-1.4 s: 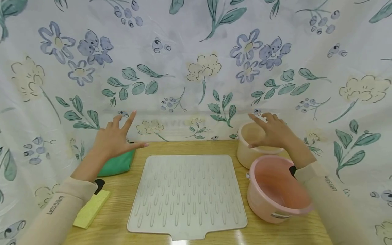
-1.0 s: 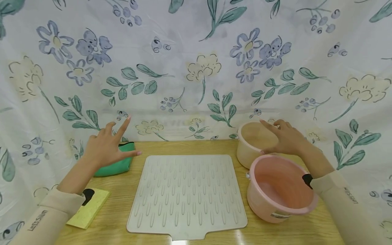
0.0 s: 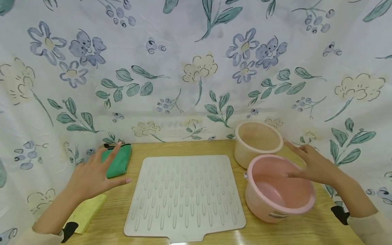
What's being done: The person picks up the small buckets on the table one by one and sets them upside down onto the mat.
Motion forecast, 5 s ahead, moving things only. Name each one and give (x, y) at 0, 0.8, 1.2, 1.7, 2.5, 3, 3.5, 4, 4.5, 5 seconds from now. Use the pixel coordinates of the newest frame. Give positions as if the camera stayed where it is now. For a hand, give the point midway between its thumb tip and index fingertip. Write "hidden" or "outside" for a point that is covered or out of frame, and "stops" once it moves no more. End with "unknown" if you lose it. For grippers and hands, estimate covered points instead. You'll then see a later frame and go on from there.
pink plastic bucket: (278, 189) (278, 189) (278, 189) (278, 189) (278, 184) (277, 184) (275, 183) (267, 181) (256, 179) (244, 175)
left hand: (120, 161) (119, 186) (123, 198) (129, 210) (130, 216) stops
right hand: (281, 157) (298, 174) (302, 178) (303, 179) (305, 183) (305, 186) (305, 188) (297, 189) (284, 186) (272, 183)

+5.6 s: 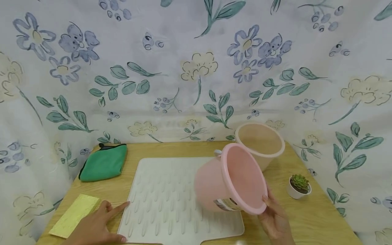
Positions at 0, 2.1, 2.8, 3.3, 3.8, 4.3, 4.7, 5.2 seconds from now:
pink plastic bucket: (233, 182) (186, 186) (177, 188) (156, 185) (144, 184) (136, 185) (130, 188) (126, 194)
right hand: (258, 189) (218, 190) (214, 189) (225, 186) (236, 181) (250, 174) (260, 170) (271, 164)

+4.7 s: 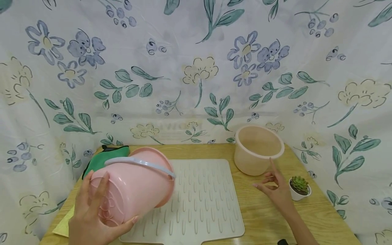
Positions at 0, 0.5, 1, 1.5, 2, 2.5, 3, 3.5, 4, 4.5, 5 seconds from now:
pink plastic bucket: (132, 187) (129, 193) (127, 195) (135, 202) (145, 194) (151, 192) stops
left hand: (120, 195) (118, 201) (116, 205) (128, 209) (147, 198) (154, 190) (154, 184) (157, 178) (159, 175) stops
right hand: (260, 171) (271, 166) (277, 163) (281, 160) (282, 159) (281, 157) (282, 155) (283, 151) (284, 148) (284, 146) (281, 145)

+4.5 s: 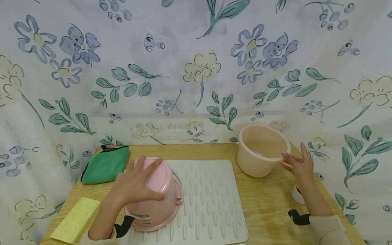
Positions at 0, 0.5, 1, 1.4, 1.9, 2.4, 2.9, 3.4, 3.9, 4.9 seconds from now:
cream plastic bucket: (263, 150) (263, 150) (263, 150) (263, 150) (264, 150) (266, 150) (268, 149) (266, 152) (264, 153) (259, 159)
right hand: (290, 147) (287, 147) (285, 147) (283, 147) (284, 148) (288, 149) (290, 150) (288, 155) (287, 160) (284, 170)

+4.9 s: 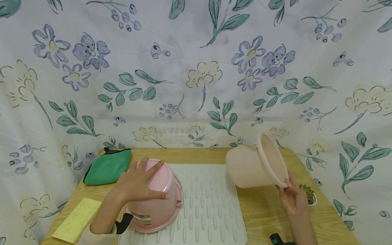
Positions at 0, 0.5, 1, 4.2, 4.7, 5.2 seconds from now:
cream plastic bucket: (258, 163) (256, 166) (254, 168) (220, 193) (220, 194) (218, 185)
left hand: (161, 178) (161, 176) (162, 171) (176, 188) (182, 194) (180, 190)

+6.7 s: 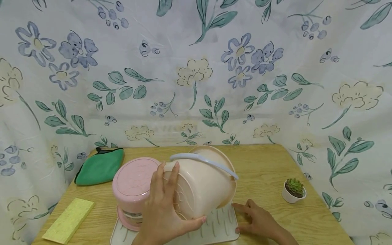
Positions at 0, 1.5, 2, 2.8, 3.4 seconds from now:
left hand: (188, 191) (212, 176) (215, 173) (216, 165) (217, 162)

